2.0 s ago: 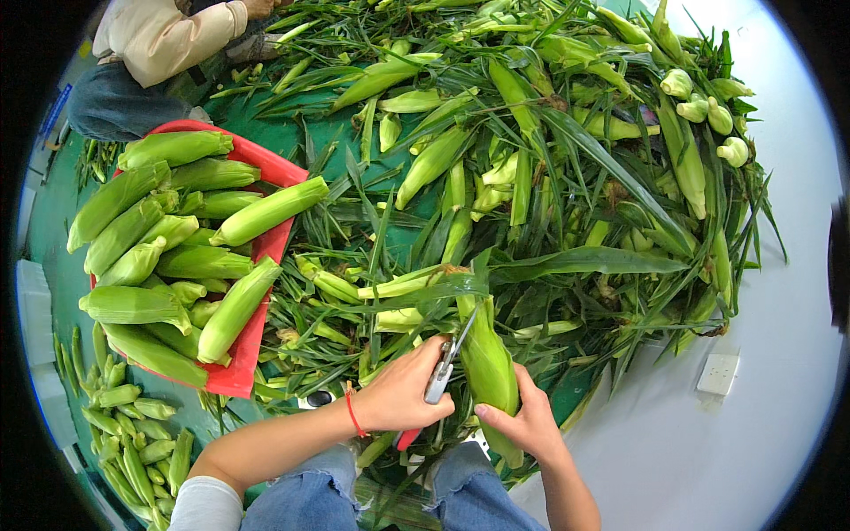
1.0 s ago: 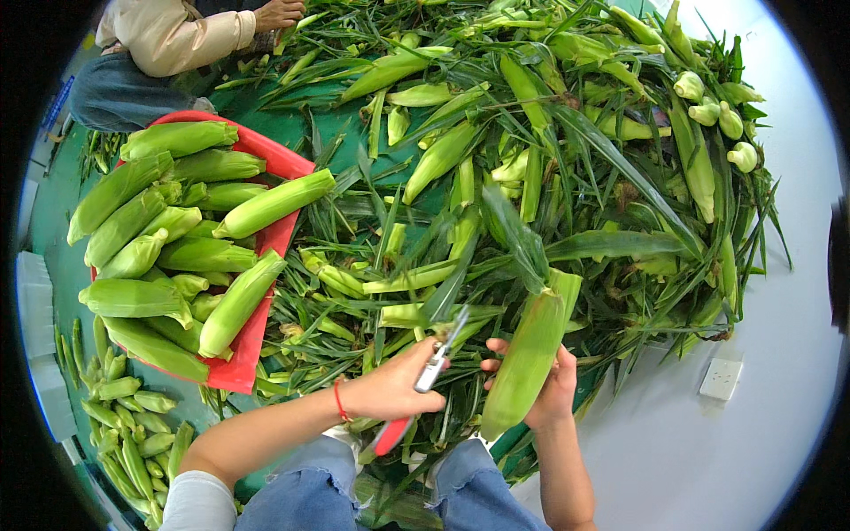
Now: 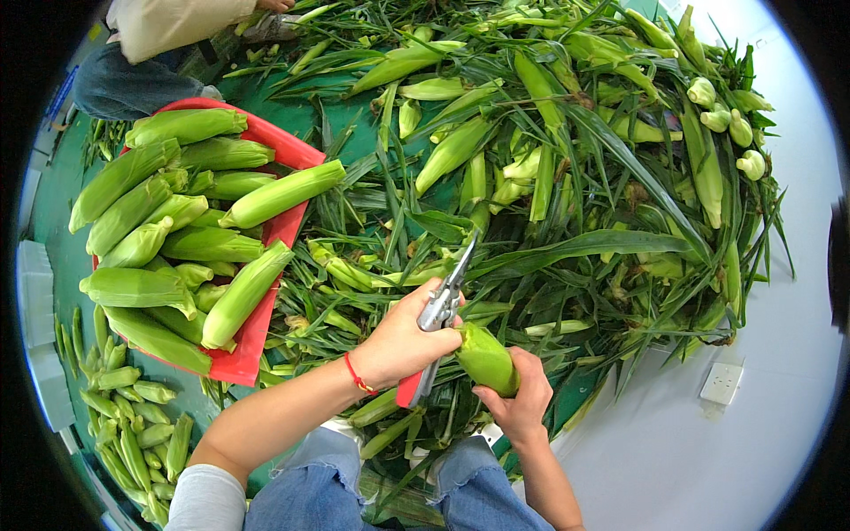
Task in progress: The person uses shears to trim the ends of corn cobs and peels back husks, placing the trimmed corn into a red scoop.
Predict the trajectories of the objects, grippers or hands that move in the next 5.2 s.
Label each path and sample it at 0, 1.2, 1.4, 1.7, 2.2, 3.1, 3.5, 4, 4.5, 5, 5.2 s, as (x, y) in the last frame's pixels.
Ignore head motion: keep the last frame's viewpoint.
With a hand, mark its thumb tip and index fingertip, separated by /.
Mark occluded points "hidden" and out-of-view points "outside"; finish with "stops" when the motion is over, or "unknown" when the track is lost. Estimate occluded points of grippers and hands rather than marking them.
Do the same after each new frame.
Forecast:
pruning shears with red handles: (437, 315) (434, 319) (394, 339) (387, 349) (357, 367) (240, 265) (291, 261) (354, 319) (446, 401) (430, 357) (407, 345)
corn cob in green husk: (487, 360) (497, 332) (488, 342) (471, 336) (442, 344) (253, 247) (233, 268) stops
corn cob in green husk: (477, 220) (477, 220) (477, 220) (477, 220) (477, 220) (477, 220) (477, 220) (500, 222) (524, 325) (582, 356) (613, 349)
left hand: (461, 337)/(464, 305) (451, 348)/(468, 292) (420, 368)/(426, 322) (386, 365)/(403, 328) (353, 388)/(374, 356) (232, 281)/(227, 247) (297, 294)/(279, 241) (387, 334)/(366, 299) (480, 429)/(467, 378) (464, 374)/(460, 343) (433, 362)/(419, 325)
right hand: (471, 386)/(510, 350) (487, 348)/(500, 308) (489, 344)/(489, 315) (458, 351)/(479, 317) (435, 363)/(446, 326) (450, 350)/(463, 324) (468, 248)/(482, 237) (503, 258)/(490, 252) (473, 405)/(475, 365) (586, 352)/(587, 328) (610, 351)/(618, 333)

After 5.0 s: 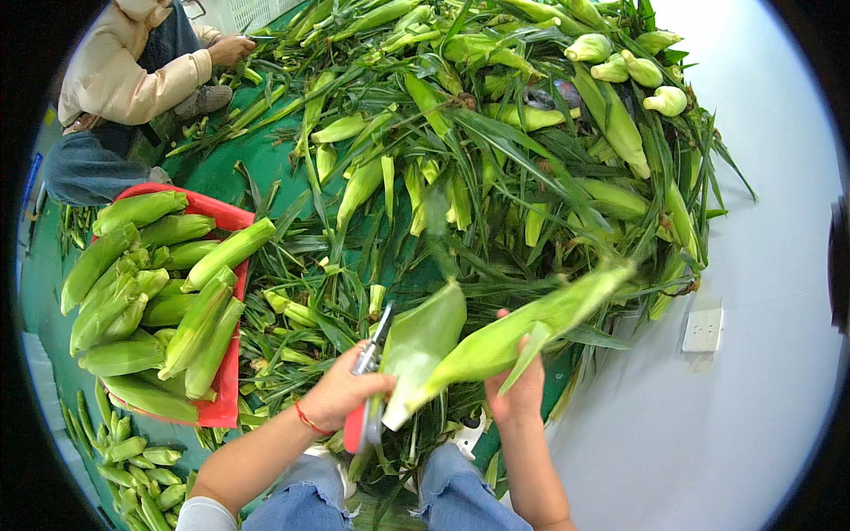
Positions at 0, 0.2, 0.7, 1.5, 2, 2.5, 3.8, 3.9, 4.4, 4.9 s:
pruning shears with red handles: (365, 372) (349, 366) (408, 405) (403, 369) (378, 358) (389, 390) (375, 369) (375, 369) (357, 335) (348, 338)
corn cob in green husk: (505, 342) (537, 329) (508, 347) (474, 324) (424, 292) (448, 337) (438, 361) (439, 364) (441, 369) (394, 366)
left hand: (397, 382)/(394, 355) (374, 377)/(358, 347) (426, 411)/(433, 384) (413, 394)/(412, 335) (415, 388)/(384, 324) (387, 416)/(390, 351) (373, 397)/(394, 337) (374, 396)/(395, 337) (384, 354)/(382, 310) (375, 354)/(379, 316)
right hand: (518, 338)/(521, 314) (545, 332)/(556, 311) (501, 354)/(520, 322) (448, 357)/(454, 339) (462, 348)/(500, 311) (478, 329)/(439, 328) (454, 405)/(464, 357) (454, 406)/(465, 358) (456, 410)/(458, 361) (411, 411)/(435, 347)

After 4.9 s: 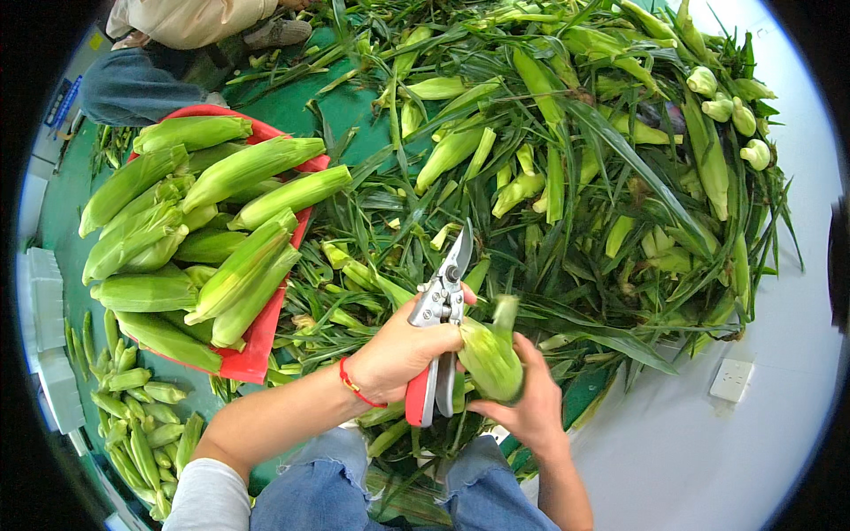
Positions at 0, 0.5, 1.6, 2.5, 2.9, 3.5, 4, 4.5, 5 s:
pruning shears with red handles: (437, 319) (441, 325) (384, 359) (419, 260) (418, 330) (430, 353) (427, 333) (376, 350) (286, 372)
corn cob in green husk: (490, 360) (515, 358) (424, 332) (485, 381) (493, 370) (486, 371) (488, 365) (514, 348) (317, 355)
left hand: (467, 342)/(475, 301) (461, 348)/(478, 293) (414, 398)/(395, 344) (423, 300)/(417, 264) (410, 355)/(421, 291) (415, 359)/(442, 323) (413, 317)/(427, 303) (379, 379)/(386, 344) (319, 401)/(304, 338)
right hand: (473, 403)/(515, 341) (459, 412)/(458, 348) (481, 337)/(472, 311) (522, 360)/(461, 370) (521, 349)/(478, 349) (519, 341)/(467, 357) (517, 339)/(479, 348) (547, 335)/(507, 333) (383, 391)/(381, 335)

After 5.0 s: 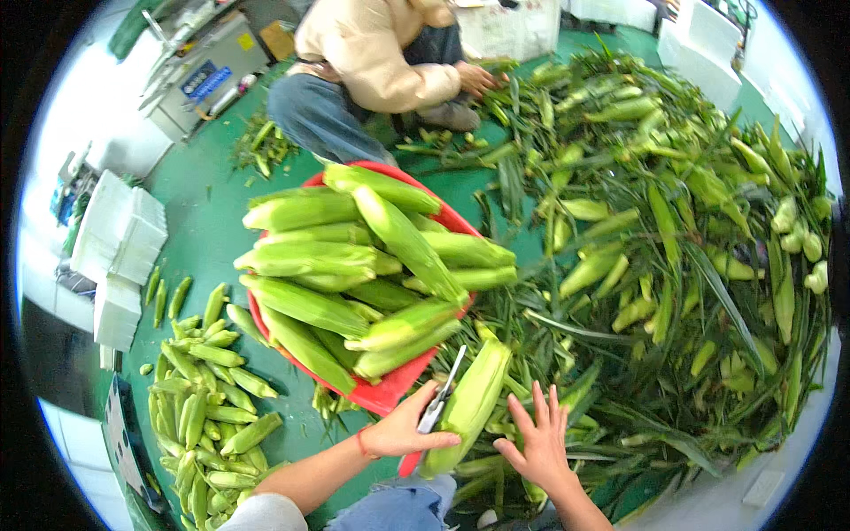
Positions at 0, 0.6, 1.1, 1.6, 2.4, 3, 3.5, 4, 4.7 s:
pruning shears with red handles: (433, 412) (292, 231) (488, 366) (575, 424) (571, 424) (546, 429) (537, 403) (568, 459) (576, 426)
corn cob in green husk: (469, 405) (323, 231) (310, 229) stops
corn cob in green husk: (705, 357) (705, 357) (705, 357) (703, 356) (604, 395) (610, 398) (676, 435) (665, 436) (606, 438)
left hand: (457, 439)/(455, 390) (285, 245)/(296, 211) (471, 401)/(496, 348) (583, 456)/(589, 418) (584, 451)/(575, 409) (554, 459)/(562, 416) (548, 423)/(545, 391) (581, 468)/(589, 449) (561, 433)/(591, 403)
right hand: (495, 447)/(510, 404) (522, 450)/(525, 423) (608, 390)/(613, 381) (707, 353)/(696, 359) (553, 457)/(566, 456) (605, 409)/(611, 395) (689, 434)/(699, 417) (672, 436)/(681, 426) (594, 451)/(626, 425)

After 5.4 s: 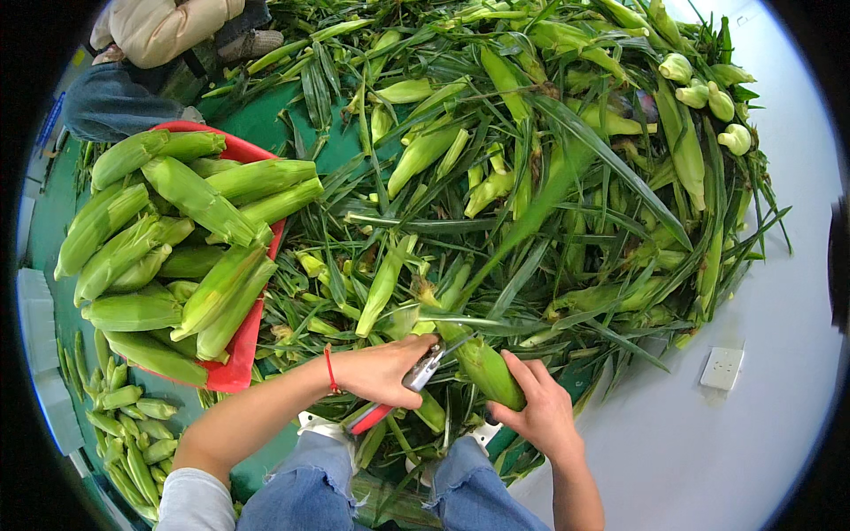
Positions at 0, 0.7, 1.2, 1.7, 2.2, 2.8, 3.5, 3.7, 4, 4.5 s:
pruning shears with red handles: (417, 376) (453, 378) (432, 313) (421, 318) (418, 313) (247, 333) (184, 263) (195, 258) (206, 266) (146, 296)
corn cob in green husk: (489, 372) (501, 372) (486, 365) (475, 358) (486, 346) (279, 297) (158, 213) (169, 212) (172, 211) (110, 263)
corn cob in green husk: (604, 293) (604, 293) (604, 293) (604, 293) (604, 293) (604, 293) (604, 293) (604, 293) (604, 293) (657, 309)
left hand: (412, 401)/(432, 341) (462, 397)/(477, 333) (468, 336)/(465, 293) (452, 336)/(455, 295) (451, 343)/(453, 280) (278, 363)/(240, 309) (176, 281)/(166, 242) (186, 281)/(178, 242) (196, 296)/(192, 245) (160, 325)/(133, 277)
right hand: (496, 408)/(510, 356) (536, 350)/(492, 353) (478, 392)/(503, 355) (458, 383)/(492, 339) (446, 393)/(461, 342) (436, 400)/(428, 351) (480, 365)/(476, 349) (576, 352)/(571, 342) (616, 317)/(614, 298) (637, 334)/(648, 299)

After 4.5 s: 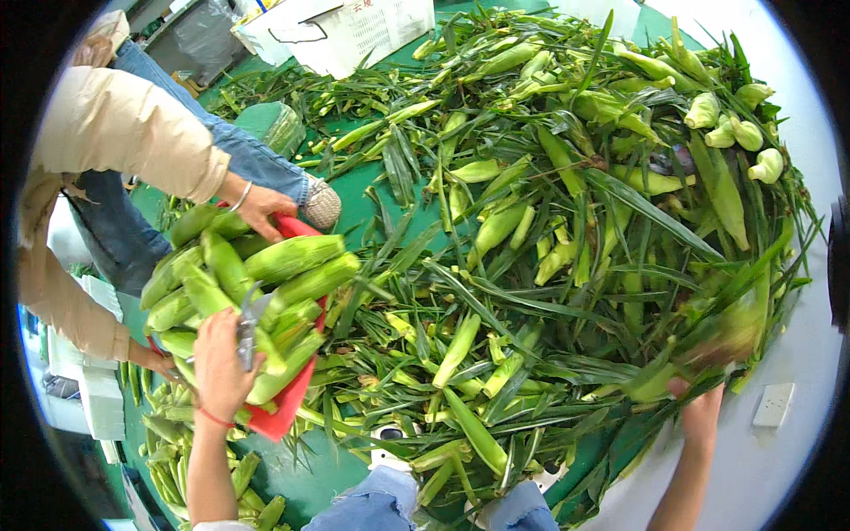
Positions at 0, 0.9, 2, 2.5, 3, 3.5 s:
pruning shears with red handles: (247, 335) (463, 436) (480, 418) (488, 438) (489, 426) (477, 415)
corn cob in green husk: (697, 352) (604, 408) (575, 408) (559, 402) (563, 393) (548, 378)
left hand: (256, 360)/(237, 318) (488, 445)/(488, 424) (498, 444)/(516, 407) (503, 465)/(507, 423) (502, 452)/(501, 410) (487, 439)/(486, 399)
right hand: (679, 378)/(691, 343) (674, 392)/(645, 366) (631, 373)/(600, 364) (596, 378)/(580, 369) (597, 381)/(576, 369) (560, 372)/(561, 364)

